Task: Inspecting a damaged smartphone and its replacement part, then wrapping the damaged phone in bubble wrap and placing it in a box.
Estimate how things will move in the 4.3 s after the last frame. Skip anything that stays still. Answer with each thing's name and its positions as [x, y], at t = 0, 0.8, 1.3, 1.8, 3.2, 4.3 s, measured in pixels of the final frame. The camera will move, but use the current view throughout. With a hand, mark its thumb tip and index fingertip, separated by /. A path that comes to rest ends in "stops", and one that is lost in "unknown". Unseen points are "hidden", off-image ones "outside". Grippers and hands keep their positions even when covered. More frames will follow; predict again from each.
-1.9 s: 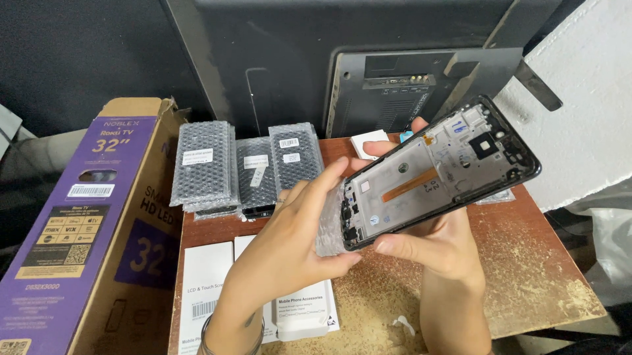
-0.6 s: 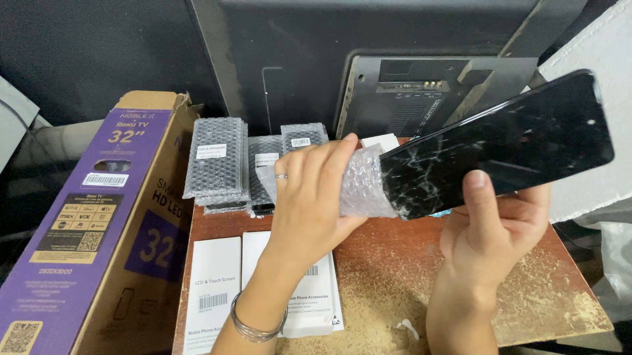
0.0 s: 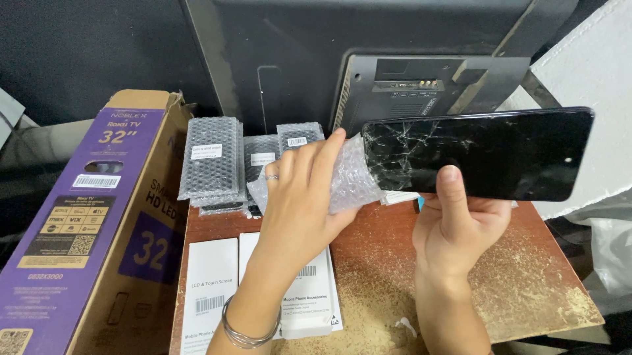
cracked black smartphone: [476, 156] [458, 159] [433, 156] [440, 161] [378, 167] [377, 173]
bubble wrap sleeve with label: [318, 182] [319, 183] [331, 182] [338, 185] [325, 182] [342, 214]
left hand: [356, 210]/[340, 135] [352, 199]/[341, 139] [369, 205]/[335, 136] [366, 214]/[351, 139] [366, 204]/[345, 143] [349, 198]/[352, 189]
right hand: [449, 170]/[485, 142] [430, 179]/[482, 146] [412, 174]/[435, 162] [421, 178]/[461, 148] [362, 189]/[366, 163] [401, 179]/[428, 128]

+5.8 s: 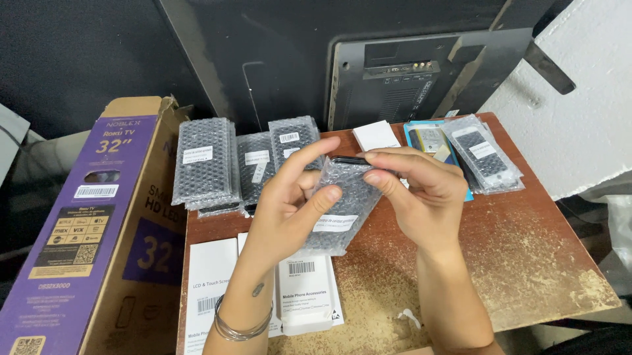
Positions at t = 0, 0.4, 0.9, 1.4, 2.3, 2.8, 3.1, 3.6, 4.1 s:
cracked black smartphone: [343, 197] [332, 210] [332, 224] [345, 189] [330, 334] [333, 340] [327, 336] [314, 334] [331, 349]
bubble wrap sleeve with label: [339, 207] [329, 219] [330, 231] [343, 194] [322, 336] [325, 341] [320, 338] [306, 337] outside
left hand: [341, 187]/[338, 141] [326, 183]/[317, 179] [319, 171]/[321, 181] [328, 246]/[331, 143] outside/[329, 321] outside/[322, 332] outside/[328, 335] outside/[318, 322] [328, 348]/[344, 348]
right hand: [364, 173]/[370, 159] [354, 172]/[354, 158] [353, 168]/[350, 169] [394, 164]/[393, 163] [381, 333]/[376, 323] [386, 333]/[384, 308] [378, 326]/[386, 306] outside/[367, 301] [358, 338]/[356, 277]

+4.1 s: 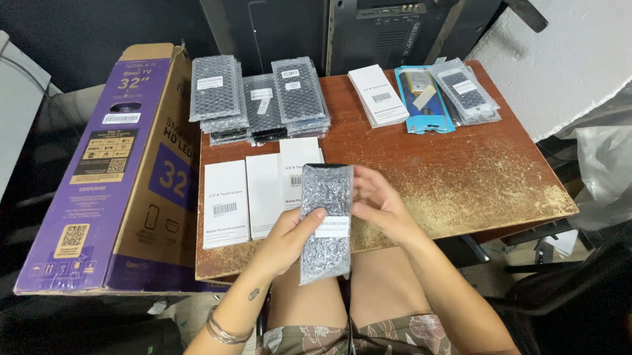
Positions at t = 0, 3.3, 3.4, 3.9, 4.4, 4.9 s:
cracked black smartphone: [326, 217] [382, 180] [383, 180] [386, 181] [433, 182] [448, 209]
bubble wrap sleeve with label: [326, 223] [381, 181] [383, 181] [386, 182] [433, 182] [448, 209]
white phone accessory box: [299, 177] [299, 177] [299, 177] [299, 177] [306, 190] [312, 221]
right hand: [348, 206]/[347, 169] [385, 201]/[395, 174] [388, 200]/[397, 174] [392, 202]/[401, 182] [419, 202]/[442, 194] [411, 230]/[429, 208]

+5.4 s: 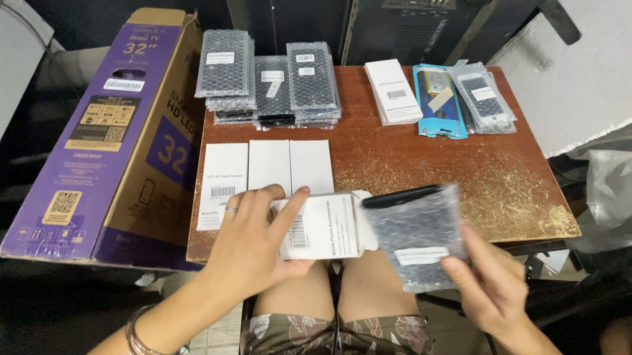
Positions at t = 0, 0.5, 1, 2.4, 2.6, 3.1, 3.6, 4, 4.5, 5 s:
cracked black smartphone: [415, 233] [401, 263] [419, 236] [442, 229] [434, 205] [412, 206] [419, 190] [482, 168] [440, 172] [420, 178]
bubble wrap sleeve with label: [417, 240] [403, 265] [422, 241] [437, 229] [432, 207] [409, 207] [417, 191] [475, 168] [436, 173] [419, 179]
white phone accessory box: [301, 228] [292, 236] [289, 231] [308, 234] [310, 244] [313, 241] [325, 234] [396, 207] [388, 214] [385, 217]
left hand: [310, 254]/[301, 190] [301, 264]/[308, 205] [301, 252]/[290, 199] [330, 252]/[309, 203] [327, 262]/[323, 211] [338, 251]/[313, 211] [350, 249]/[318, 204] [413, 227]/[370, 181] [408, 228]/[366, 185] [406, 230]/[366, 187]
right hand: [455, 259]/[471, 221] [427, 275]/[414, 240] [455, 260]/[451, 229] [404, 247]/[420, 234] [411, 233]/[435, 211] [391, 230]/[411, 221] [411, 217]/[444, 190] [483, 179]/[569, 177] [444, 189]/[512, 165] [412, 217]/[461, 177]

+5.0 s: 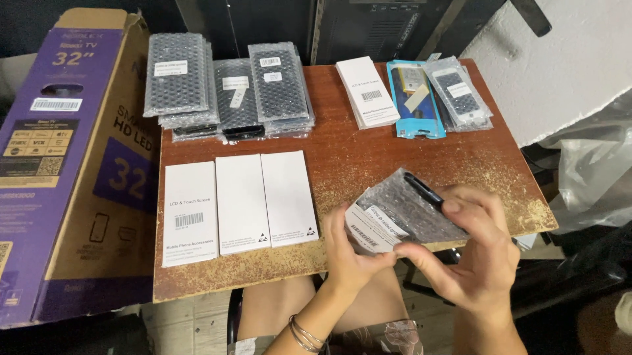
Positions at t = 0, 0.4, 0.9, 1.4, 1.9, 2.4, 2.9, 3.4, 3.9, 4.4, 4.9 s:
cracked black smartphone: [405, 209] [397, 207] [402, 201] [399, 201] [383, 228] hidden hidden hidden hidden hidden hidden
bubble wrap sleeve with label: [403, 210] [395, 208] [400, 203] [399, 201] [380, 229] hidden hidden hidden hidden hidden hidden
white phone accessory box: [368, 231] [368, 232] [372, 232] [371, 229] [370, 237] [372, 228] [373, 234] [380, 233] [375, 241] [370, 247] [383, 243]
left hand: [392, 248]/[345, 207] [391, 244]/[344, 208] [395, 244]/[348, 210] [394, 244]/[348, 206] [398, 249]/[343, 209] [393, 248]/[354, 201] [401, 251]/[349, 208] [404, 239]/[352, 207] [397, 245]/[350, 215] [394, 265]/[352, 209] [397, 277]/[369, 187]
right hand: [400, 252]/[449, 209] [405, 222]/[433, 205] [451, 205]/[457, 194] [394, 221]/[444, 188] [371, 258]/[390, 229] [377, 249]/[387, 230] [384, 244]/[364, 214] [383, 227]/[378, 229] [381, 245]/[354, 215] [377, 249]/[354, 222] [399, 268]/[412, 215]

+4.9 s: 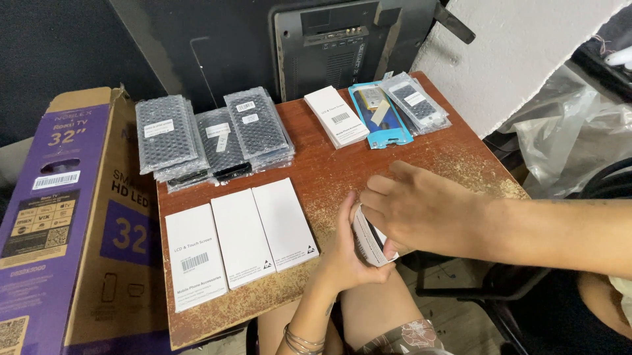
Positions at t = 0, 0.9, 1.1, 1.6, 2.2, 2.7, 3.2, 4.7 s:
white phone accessory box: [370, 239] [366, 238] [372, 239] [375, 243] [392, 245] [394, 245] [374, 246] [339, 241]
left hand: [390, 267]/[349, 192] [377, 275]/[367, 193] [389, 275]/[380, 194] [390, 274]/[386, 217] [398, 283]/[404, 214] [400, 282]/[408, 211] [409, 279]/[362, 215] [327, 262]/[327, 253]
right hand: [387, 256]/[389, 208] [392, 244]/[385, 241] [425, 243]/[402, 250] [403, 239]/[399, 246] [426, 238]/[435, 242] [420, 240]/[428, 240] [400, 261]/[383, 225] [334, 234]/[334, 209]

